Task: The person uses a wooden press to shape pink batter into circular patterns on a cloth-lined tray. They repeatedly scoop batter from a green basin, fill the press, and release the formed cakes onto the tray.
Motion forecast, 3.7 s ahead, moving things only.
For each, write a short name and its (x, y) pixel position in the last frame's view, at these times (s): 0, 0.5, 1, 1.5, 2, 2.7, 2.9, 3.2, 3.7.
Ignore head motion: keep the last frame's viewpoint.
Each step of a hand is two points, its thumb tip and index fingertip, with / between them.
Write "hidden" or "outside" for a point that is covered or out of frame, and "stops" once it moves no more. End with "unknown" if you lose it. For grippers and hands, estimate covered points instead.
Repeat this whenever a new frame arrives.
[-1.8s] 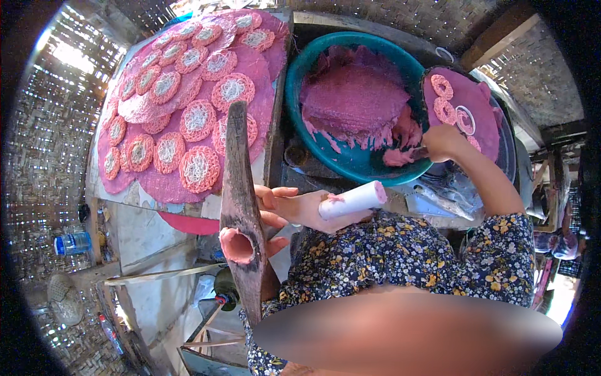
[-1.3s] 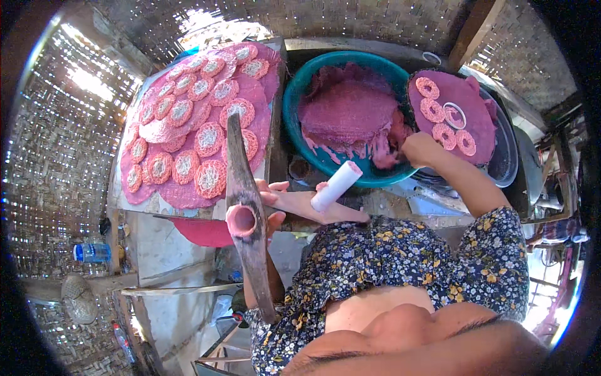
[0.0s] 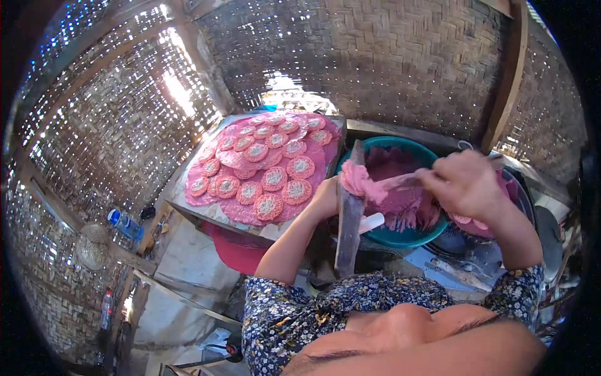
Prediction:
dark wooden press handle with metal cylinder: (350, 207) (374, 207) (353, 194) (378, 198) (368, 194) (360, 193) (373, 203) (382, 198) (375, 154)
light wooden handle with white plunger: (362, 227) (356, 234) (363, 221) (357, 225) (371, 227) (368, 220) (352, 227) (357, 231) (391, 187)
flat wooden spatula: (413, 179) (408, 180) (429, 167) (405, 182) (414, 176) (441, 169) (433, 177) (421, 184) (426, 166)
left hand: (365, 204)/(362, 185) (379, 201)/(368, 180) (361, 196)/(363, 177) (383, 196)/(375, 178) (374, 192)/(373, 181) (370, 190)/(370, 175) (383, 196)/(379, 177) (385, 195)/(382, 183) (384, 147)/(385, 141)
right hand: (441, 190)/(435, 177) (423, 192)/(416, 181) (450, 184)/(452, 162) (419, 191)/(422, 181) (433, 187)/(425, 179) (457, 184)/(459, 167) (448, 191)/(445, 176) (438, 197)/(433, 184) (440, 185)/(442, 176)

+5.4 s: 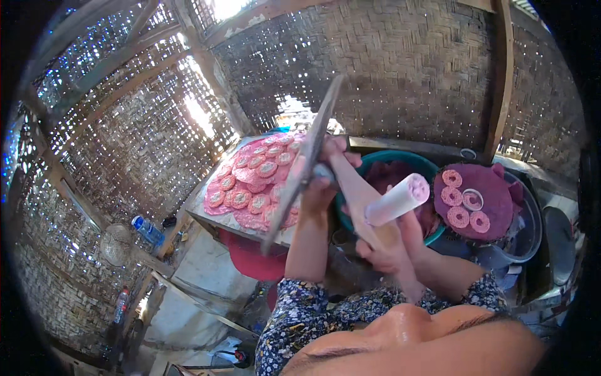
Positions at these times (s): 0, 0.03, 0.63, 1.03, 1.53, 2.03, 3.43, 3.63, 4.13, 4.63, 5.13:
dark wooden press handle with metal cylinder: (304, 164) (314, 170) (437, 196) (466, 197) (500, 193) (479, 184) (474, 184) (474, 165) (391, 202) (357, 229) (362, 223)
light wooden handle with white plunger: (374, 214) (384, 211) (481, 174) (497, 174) (531, 163) (495, 164) (485, 174) (492, 161) (374, 187) (336, 231) (344, 223)
white ring mold: (472, 199) (472, 199) (472, 199) (472, 199) (472, 199) (472, 199) (472, 199) (472, 199) (465, 210) stops
left hand: (319, 180)/(329, 145) (328, 170)/(339, 139) (445, 222)/(453, 189) (475, 214)/(475, 188) (499, 148)/(504, 93) (460, 131)/(469, 123) (432, 130)/(456, 133) (466, 166)/(472, 157) (395, 192)/(389, 189) (371, 222)/(358, 224) (378, 219)/(367, 220)
right hand: (410, 197)/(364, 220) (428, 195)/(381, 214) (481, 237)/(496, 189) (490, 226)/(507, 179) (524, 228)/(502, 222) (511, 200)/(500, 207) (510, 204)/(493, 211) (502, 191)/(489, 194) (477, 205)/(480, 209) stops

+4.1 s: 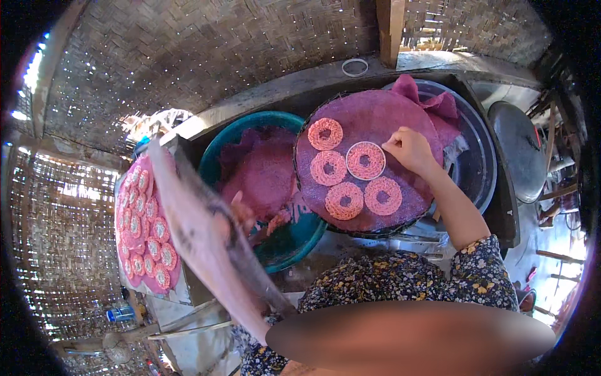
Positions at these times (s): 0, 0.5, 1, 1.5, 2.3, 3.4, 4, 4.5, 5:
dark wooden press handle with metal cylinder: (230, 235) (210, 287) (210, 282) (213, 280) (210, 274) (219, 285) (223, 289) (294, 192) (348, 226)
light wooden handle with white plunger: (199, 235) (189, 310) (189, 302) (189, 298) (187, 292) (198, 305) (201, 308) (319, 165) (371, 186)
white ring mold: (365, 161) (368, 158) (369, 157) (410, 163) (341, 209) stops
left hand: (229, 221)/(225, 213) (221, 270)/(213, 273) (225, 265)/(217, 267) (228, 262)/(218, 264) (217, 266)/(218, 268) (235, 264)/(223, 267) (232, 269)/(224, 272) (306, 184)/(288, 168) (268, 167)/(254, 99)
right hand: (385, 147)/(392, 148) (384, 147)/(392, 148) (385, 144)/(392, 145) (429, 153)/(434, 153) (437, 137)/(441, 138) (434, 202)/(452, 176) (429, 188)/(428, 183) (389, 256)/(362, 219) (444, 220)/(400, 230)

